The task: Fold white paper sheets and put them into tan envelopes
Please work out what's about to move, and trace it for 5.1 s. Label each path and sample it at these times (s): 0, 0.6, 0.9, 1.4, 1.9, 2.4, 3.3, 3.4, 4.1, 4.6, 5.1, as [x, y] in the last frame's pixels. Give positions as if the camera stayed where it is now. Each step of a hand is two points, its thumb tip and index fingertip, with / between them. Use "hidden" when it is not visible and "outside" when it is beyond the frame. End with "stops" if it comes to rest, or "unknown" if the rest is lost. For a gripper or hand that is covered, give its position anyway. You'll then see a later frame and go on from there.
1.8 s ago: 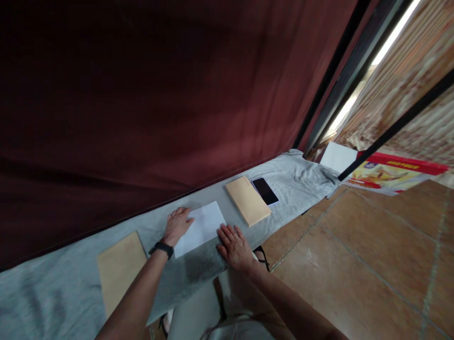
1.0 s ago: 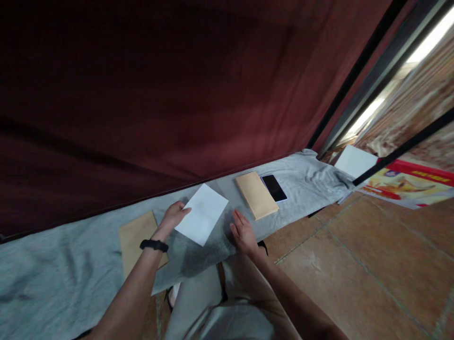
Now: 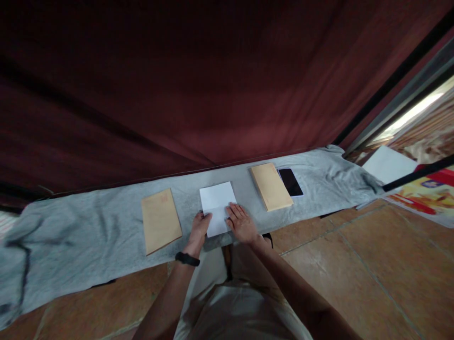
left hand: [213, 212]/[212, 214] [235, 206]/[237, 197] [231, 201]/[234, 191] [220, 198]/[220, 189] [222, 234]/[222, 220] [219, 233]/[220, 220] [220, 231]/[215, 216] [218, 231]/[214, 217] [205, 219]/[203, 215] [214, 209]/[214, 208] [220, 216]/[214, 204]
right hand: [227, 220]/[226, 209] [227, 223]/[226, 210] [225, 222]/[226, 209] [229, 230]/[228, 216] [229, 225]/[227, 213] [228, 214]/[229, 201] [235, 230]/[234, 215] [235, 229]/[234, 215] [232, 233]/[231, 218] [230, 222]/[226, 206] [235, 213]/[229, 216]

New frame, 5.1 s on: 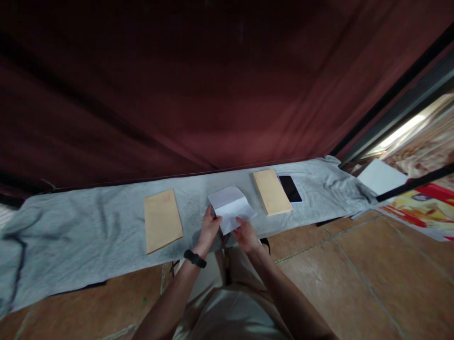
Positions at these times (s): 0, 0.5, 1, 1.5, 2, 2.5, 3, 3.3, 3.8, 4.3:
left hand: [223, 218]/[217, 206] [216, 221]/[213, 208] [239, 214]/[242, 205] [227, 203]/[228, 193] [237, 199]/[238, 190] [224, 234]/[224, 219] [229, 238]/[223, 219] [228, 238]/[223, 219] [229, 237]/[224, 218] [223, 236]/[218, 219]
right hand: [238, 215]/[231, 218] [232, 226]/[230, 214] [230, 228]/[230, 218] [230, 227]/[229, 215] [229, 227]/[229, 213] [231, 225]/[229, 214] [229, 217]/[227, 206] [236, 215]/[236, 202] [233, 226]/[232, 213] [247, 230]/[247, 215]

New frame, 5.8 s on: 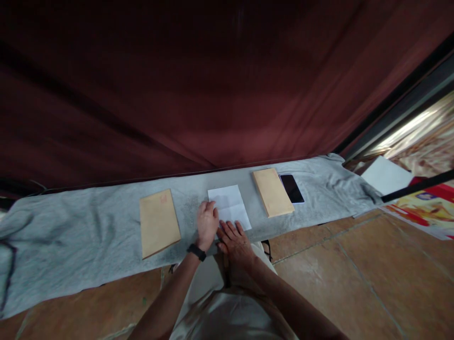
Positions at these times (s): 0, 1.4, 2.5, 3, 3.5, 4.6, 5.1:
white paper sheet: [229, 210] [226, 210] [227, 210] [228, 204] [223, 197] [225, 211] [224, 212]
left hand: [216, 209]/[218, 202] [236, 224]/[234, 210] [213, 198]/[213, 199] [215, 192]/[211, 194] [208, 214]/[213, 209] [230, 210]/[231, 199] [227, 201]/[228, 191]
right hand: [219, 246]/[216, 232] [237, 218]/[236, 207] [237, 218]/[238, 205] [245, 202]/[249, 189] [244, 207]/[236, 203] [230, 227]/[232, 213] [230, 228]/[231, 212]

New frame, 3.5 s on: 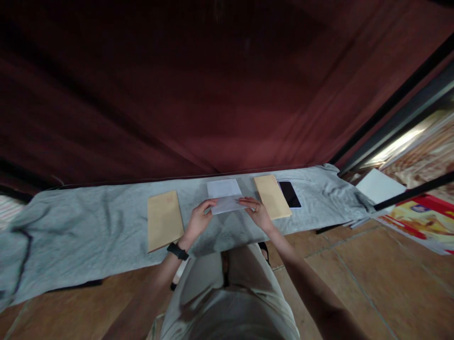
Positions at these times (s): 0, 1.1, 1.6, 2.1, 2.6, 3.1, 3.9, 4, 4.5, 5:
white paper sheet: [226, 197] [226, 212] [226, 212] [226, 212] [226, 212] [226, 212] [227, 211] [227, 209] [227, 207] [226, 205]
left hand: [212, 212]/[217, 208] [231, 211]/[233, 202] [229, 203]/[230, 194] [217, 218]/[217, 207] [221, 239]/[222, 226] [218, 235]/[227, 225] [212, 223]/[212, 225] [212, 221]/[212, 223] [212, 211]/[213, 214] [213, 207]/[211, 209]
right hand: [245, 207]/[238, 204] [231, 227]/[233, 214] [231, 228]/[233, 213] [231, 227]/[233, 212] [238, 233]/[236, 219] [241, 236]/[237, 222] [242, 220]/[242, 225] [243, 217]/[241, 222] [242, 209]/[242, 211] [240, 205]/[242, 207]

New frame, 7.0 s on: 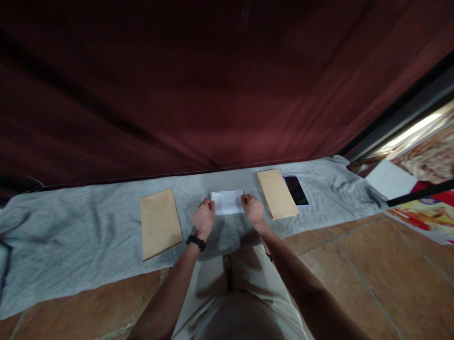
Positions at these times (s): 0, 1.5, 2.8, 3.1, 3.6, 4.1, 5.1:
left hand: [212, 204]/[210, 206] [213, 203]/[210, 204] [226, 212]/[224, 199] [226, 212]/[223, 199] [225, 212]/[222, 199] [215, 210]/[211, 199] [220, 213]/[225, 207]
right hand: [243, 199]/[245, 202] [232, 206]/[233, 197] [232, 208]/[234, 196] [239, 206]/[241, 195] [231, 212]/[233, 200] [236, 213]/[239, 199] [233, 214]/[229, 205]

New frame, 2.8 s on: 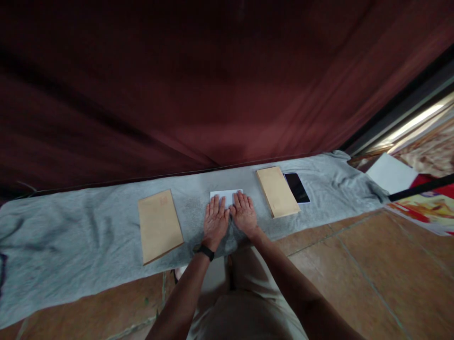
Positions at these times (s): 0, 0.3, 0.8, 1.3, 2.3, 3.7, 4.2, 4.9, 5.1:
white paper sheet: [226, 201] [228, 201] [227, 202] [228, 203] [228, 202] [231, 215] stops
left hand: [226, 212]/[224, 198] [227, 211]/[223, 198] [226, 212]/[222, 198] [215, 211]/[211, 200] [220, 213]/[226, 207] [225, 219]/[229, 208] [240, 243]/[241, 227] [230, 249]/[225, 230] [229, 242]/[223, 225]
right hand: [232, 208]/[235, 195] [239, 206]/[242, 194] [232, 212]/[233, 199] [236, 212]/[239, 199] [234, 214]/[230, 205] [242, 217]/[240, 217] [246, 221]/[245, 219] [238, 228]/[240, 213] [239, 228]/[242, 212]

